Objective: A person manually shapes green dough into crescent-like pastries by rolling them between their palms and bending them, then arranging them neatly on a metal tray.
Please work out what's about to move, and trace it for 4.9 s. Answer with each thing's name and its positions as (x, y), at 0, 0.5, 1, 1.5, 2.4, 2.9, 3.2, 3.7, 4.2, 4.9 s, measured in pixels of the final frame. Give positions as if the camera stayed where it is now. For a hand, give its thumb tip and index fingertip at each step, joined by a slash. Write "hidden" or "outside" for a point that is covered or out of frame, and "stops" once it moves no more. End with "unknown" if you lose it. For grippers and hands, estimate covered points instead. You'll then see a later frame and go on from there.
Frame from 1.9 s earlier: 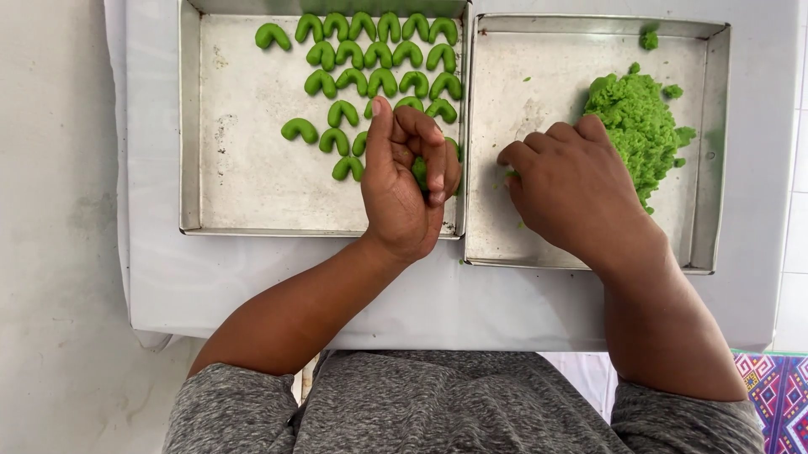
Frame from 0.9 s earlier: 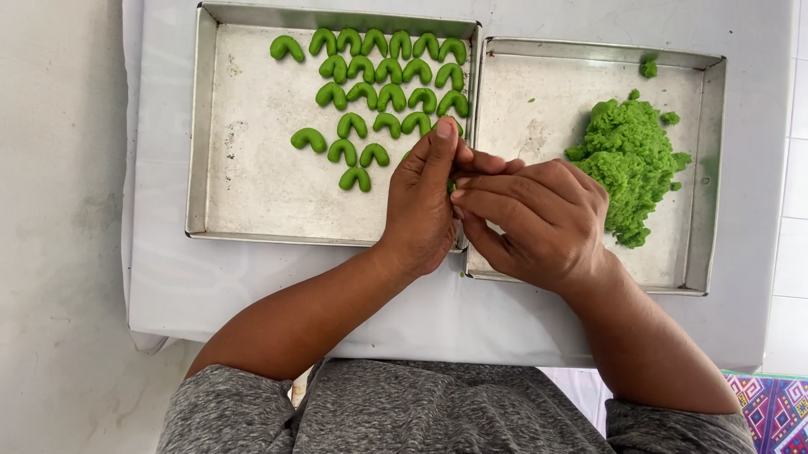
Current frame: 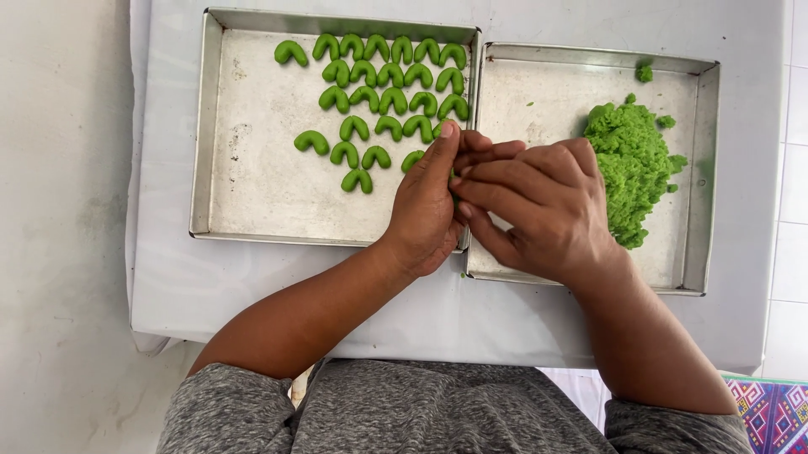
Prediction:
green dough piece: hidden hidden hidden hidden hidden (533, 211) (507, 179) (478, 140) (493, 144) (488, 140)
left hand: (444, 127)/(488, 150) (428, 131)/(538, 109) (425, 124)/(541, 85) (405, 125)/(518, 81) (404, 111)/(513, 88) (534, 234)/(559, 163) (516, 199)/(519, 163) (467, 150)/(474, 113) (485, 170)/(487, 117) (482, 160)/(484, 113)
right hand: (465, 193)/(460, 187) (415, 330)/(373, 257) (435, 314)/(385, 234) (394, 352)/(339, 301) (423, 308)/(376, 221) (576, 148)/(594, 29) (593, 158)/(600, 60) (480, 166)/(498, 132) (501, 153)/(522, 145) (530, 150)/(531, 146)

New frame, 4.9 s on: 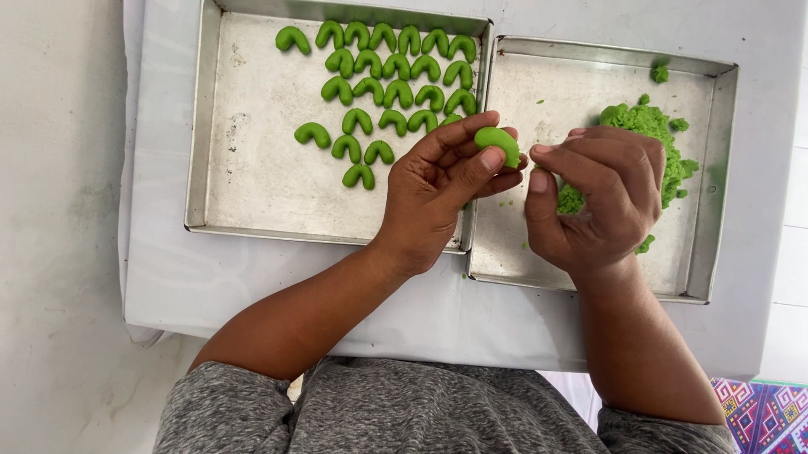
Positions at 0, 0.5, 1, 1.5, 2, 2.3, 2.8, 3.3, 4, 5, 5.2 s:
green dough piece: (497, 145) (501, 150) (484, 128) (502, 124) (485, 126) (511, 121) (484, 126) (482, 122) (536, 108) (531, 130) (533, 133)
left hand: (491, 165)/(494, 118) (490, 168)/(497, 114) (465, 164)/(484, 100) (433, 152)/(497, 101) (432, 142)/(514, 106) (427, 145)/(507, 102) (418, 141)/(509, 106) (414, 137)/(505, 101) (416, 144)/(512, 102) (420, 145)/(520, 114) (425, 149)/(521, 112)
right hand: (540, 157)/(541, 153) (555, 155)/(554, 142) (482, 185)/(489, 122) (497, 202)/(507, 128) (466, 220)/(456, 161) (520, 181)/(517, 108) (485, 226)/(475, 154) (467, 226)/(458, 157) (546, 160)/(554, 81) (523, 141)/(545, 116) (527, 144)/(548, 122)

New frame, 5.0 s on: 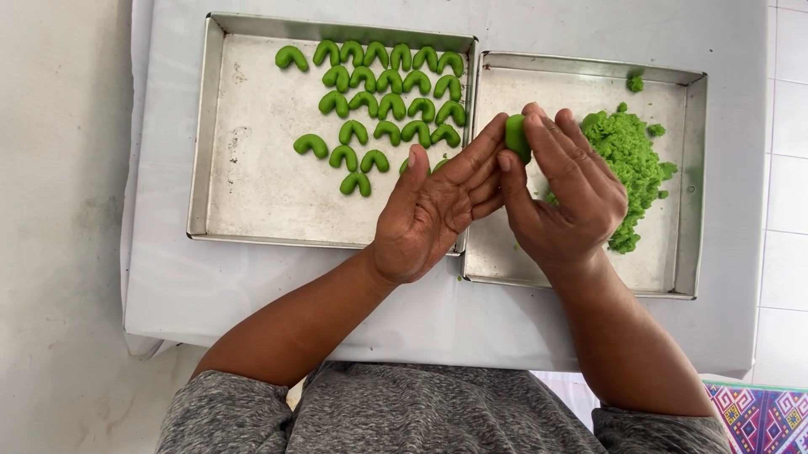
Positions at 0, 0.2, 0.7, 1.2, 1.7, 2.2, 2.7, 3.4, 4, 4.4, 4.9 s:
green dough piece: (518, 136) (519, 139) (414, 199) (415, 203) (422, 198) (429, 192) (409, 195) (438, 208) (444, 201) (420, 198) (441, 186)
left hand: (411, 152)/(507, 122) (417, 155)/(508, 120) (363, 130)/(460, 91) (367, 133)/(465, 95) (352, 130)/(453, 88) (358, 131)/(459, 89) (366, 136)/(467, 95) (372, 138)/(477, 100) (371, 132)/(476, 101) (355, 127)/(462, 91) (366, 127)/(468, 94)
right hand: (511, 148)/(530, 124) (514, 151)/(534, 129) (411, 235)/(415, 182) (415, 282)/(392, 207) (417, 272)/(406, 192) (431, 246)/(430, 164) (426, 281)/(404, 203) (453, 252)/(425, 185) (461, 245)/(442, 168) (436, 255)/(416, 184) (441, 243)/(437, 157)

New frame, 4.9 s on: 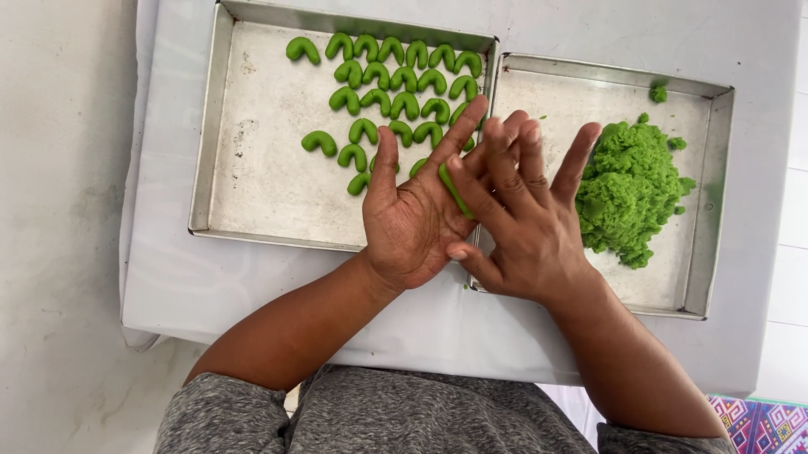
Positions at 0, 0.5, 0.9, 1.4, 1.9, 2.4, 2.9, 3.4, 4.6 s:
green dough piece: (453, 190) (453, 191) (455, 188) (447, 179) (440, 170) (436, 177) (432, 183) (430, 180) (449, 202)
right hand: (450, 247)/(449, 159) (448, 254)/(455, 163) (454, 251)/(460, 158) (447, 257)/(445, 168) (441, 263)/(442, 175) (420, 282)/(413, 202) (419, 282)/(409, 210) (422, 285)/(410, 212) (453, 245)/(455, 171)

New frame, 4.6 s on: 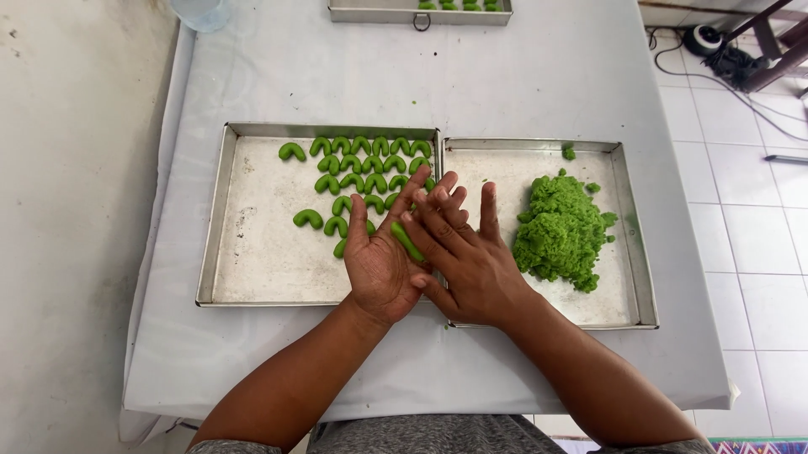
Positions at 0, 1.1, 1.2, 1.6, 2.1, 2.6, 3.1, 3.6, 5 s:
green dough piece: (405, 241) (412, 248) (412, 247) (411, 245) (411, 243) (401, 251) (386, 240) (376, 232) (399, 245)
left hand: (352, 195)/(427, 167) (354, 199)/(436, 174) (357, 199)/(437, 175) (361, 197)/(438, 176) (362, 196)/(433, 177) (366, 200)/(421, 190) (328, 193)/(399, 166) (335, 196)/(410, 168) (344, 190)/(422, 168)
right hand: (414, 276)/(406, 216) (415, 288)/(408, 225) (410, 301)/(398, 240) (412, 305)/(400, 241) (420, 352)/(410, 310) (454, 429)/(456, 409) (416, 276)/(407, 225) (396, 307)/(384, 241) (420, 271)/(413, 212)

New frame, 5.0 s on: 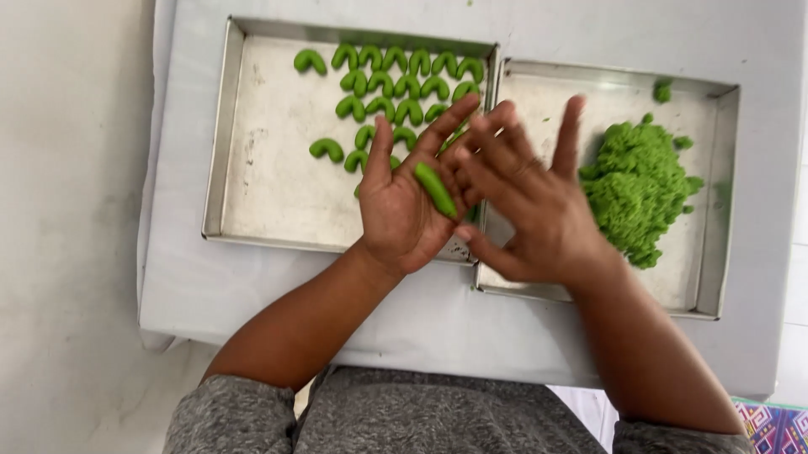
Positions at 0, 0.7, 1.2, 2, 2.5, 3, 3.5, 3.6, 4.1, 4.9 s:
green dough piece: (436, 190) (444, 185) (424, 182) (411, 180) (415, 192) (426, 204) (424, 204) (424, 208) (423, 201) (408, 189)
left hand: (377, 116)/(477, 96) (379, 117)/(484, 98) (331, 141)/(433, 77) (348, 123)/(459, 78) (351, 118)/(460, 87) (362, 128)/(468, 104) (358, 131)/(463, 108) (359, 132)/(465, 111) (357, 132)/(459, 106) (335, 122)/(436, 87)
right hand: (456, 222)/(457, 152) (450, 216)/(464, 169) (430, 207)/(453, 180) (422, 262)/(415, 180) (431, 257)/(421, 182) (439, 254)/(425, 183) (440, 252)/(423, 186) (439, 253)/(421, 189) (435, 244)/(429, 166) (434, 251)/(435, 170)

